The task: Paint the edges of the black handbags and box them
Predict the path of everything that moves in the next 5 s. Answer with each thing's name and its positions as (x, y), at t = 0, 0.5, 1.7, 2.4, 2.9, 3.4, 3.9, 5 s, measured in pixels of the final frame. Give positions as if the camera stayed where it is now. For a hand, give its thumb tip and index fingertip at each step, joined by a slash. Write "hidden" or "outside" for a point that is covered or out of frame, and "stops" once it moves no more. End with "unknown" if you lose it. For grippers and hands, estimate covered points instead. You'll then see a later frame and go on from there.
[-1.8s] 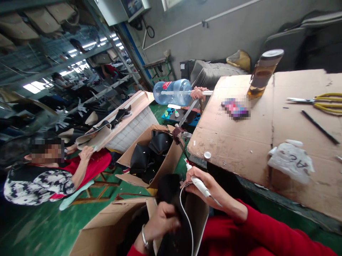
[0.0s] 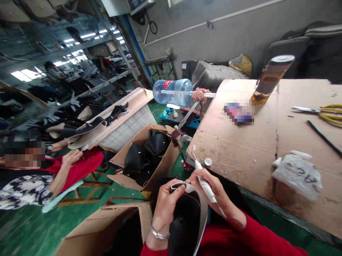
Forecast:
black handbag with beige lining: (186, 217) (204, 207) (207, 202) (210, 206) (213, 209) (206, 206) (203, 207) (210, 204)
white wrapped edge-paint applicator: (205, 186) (245, 169) (240, 162) (237, 164) (237, 164) (237, 165) (231, 167) (238, 165)
left hand: (185, 185)/(185, 189) (208, 176)/(206, 177) (213, 175)/(212, 174) (215, 178)/(215, 179) (216, 181)/(216, 181) (207, 174)/(208, 176) (203, 173)/(203, 173) (212, 173)/(209, 173)
right hand: (193, 182)/(191, 181) (228, 164)/(227, 164) (229, 162)/(227, 165) (225, 166)/(225, 173) (228, 166)/(227, 173) (223, 164)/(222, 164) (218, 167)/(217, 164) (226, 168)/(224, 171)

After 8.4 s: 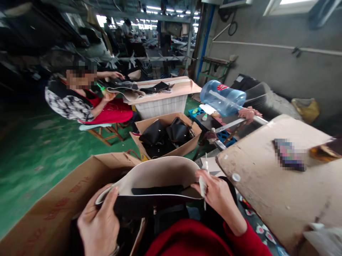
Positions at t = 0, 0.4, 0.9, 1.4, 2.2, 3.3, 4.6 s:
black handbag with beige lining: (158, 196) (167, 197) (170, 196) (170, 195) (167, 197) (166, 200) (166, 201)
white wrapped edge-paint applicator: (204, 185) (203, 187) (207, 188) (207, 190) (209, 191) (212, 197) (211, 197)
left hand: (121, 188)/(116, 185) (125, 189)/(125, 188) (130, 187)/(128, 185) (131, 188)/(129, 184) (126, 190)/(122, 185) (118, 195)/(116, 193) (119, 196)/(115, 193)
right hand: (196, 185)/(198, 177) (198, 193)/(194, 183) (200, 193)/(198, 185) (198, 195)/(198, 185) (198, 192)/(203, 184) (199, 197)/(202, 190) (197, 200)/(201, 191)

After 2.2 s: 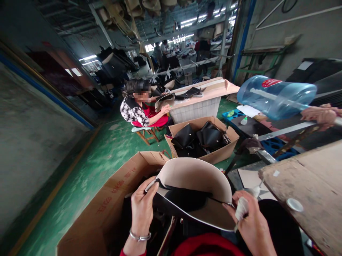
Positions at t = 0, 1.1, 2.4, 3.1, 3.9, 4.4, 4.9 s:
black handbag with beige lining: (193, 198) (192, 201) (192, 202) (192, 202) (198, 210) (221, 222) (223, 221)
white wrapped edge-paint applicator: (243, 206) (246, 214) (245, 213) (245, 213) (248, 215) (280, 192) (266, 202)
left hand: (158, 182)/(156, 177) (153, 184)/(151, 183) (153, 186)/(151, 183) (153, 186)/(152, 184) (159, 170)/(168, 166) unknown
right hand: (228, 203)/(235, 196) (228, 209)/(233, 202) (227, 211)/(232, 203) (226, 210)/(232, 202) (230, 208)/(233, 202) (257, 190)/(263, 187) (250, 201)/(256, 199)

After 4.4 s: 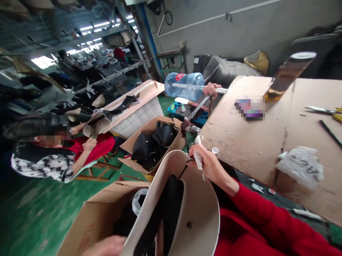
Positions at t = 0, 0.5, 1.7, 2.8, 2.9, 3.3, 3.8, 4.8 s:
black handbag with beige lining: (174, 210) (177, 206) (188, 205) (215, 188) (214, 188) (215, 187) (216, 186) (218, 190)
white wrapped edge-paint applicator: (199, 155) (198, 167) (198, 160) (245, 151) (244, 151) (239, 151) (247, 149) (243, 151)
right hand: (188, 163)/(191, 158) (191, 173)/(192, 169) (187, 161)/(192, 159) (233, 149)/(232, 150) (232, 149)/(231, 150) (228, 150)/(227, 151) (237, 146)/(234, 150) (234, 149)/(233, 159)

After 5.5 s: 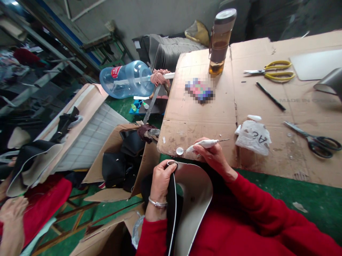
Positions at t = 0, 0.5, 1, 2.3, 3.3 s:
black handbag with beige lining: (187, 206) (187, 205) (187, 205) (192, 206) (180, 215)
white wrapped edge-paint applicator: (205, 144) (200, 149) (203, 147) (203, 150) (212, 146)
left hand: (178, 165)/(177, 165) (179, 165)/(177, 161) (179, 164)/(176, 159) (180, 163)/(175, 158) (165, 173)/(163, 164)
right hand: (194, 147)/(194, 149) (189, 153)/(190, 152) (192, 151)/(193, 152) (192, 158)/(191, 158) (200, 146)/(198, 145)

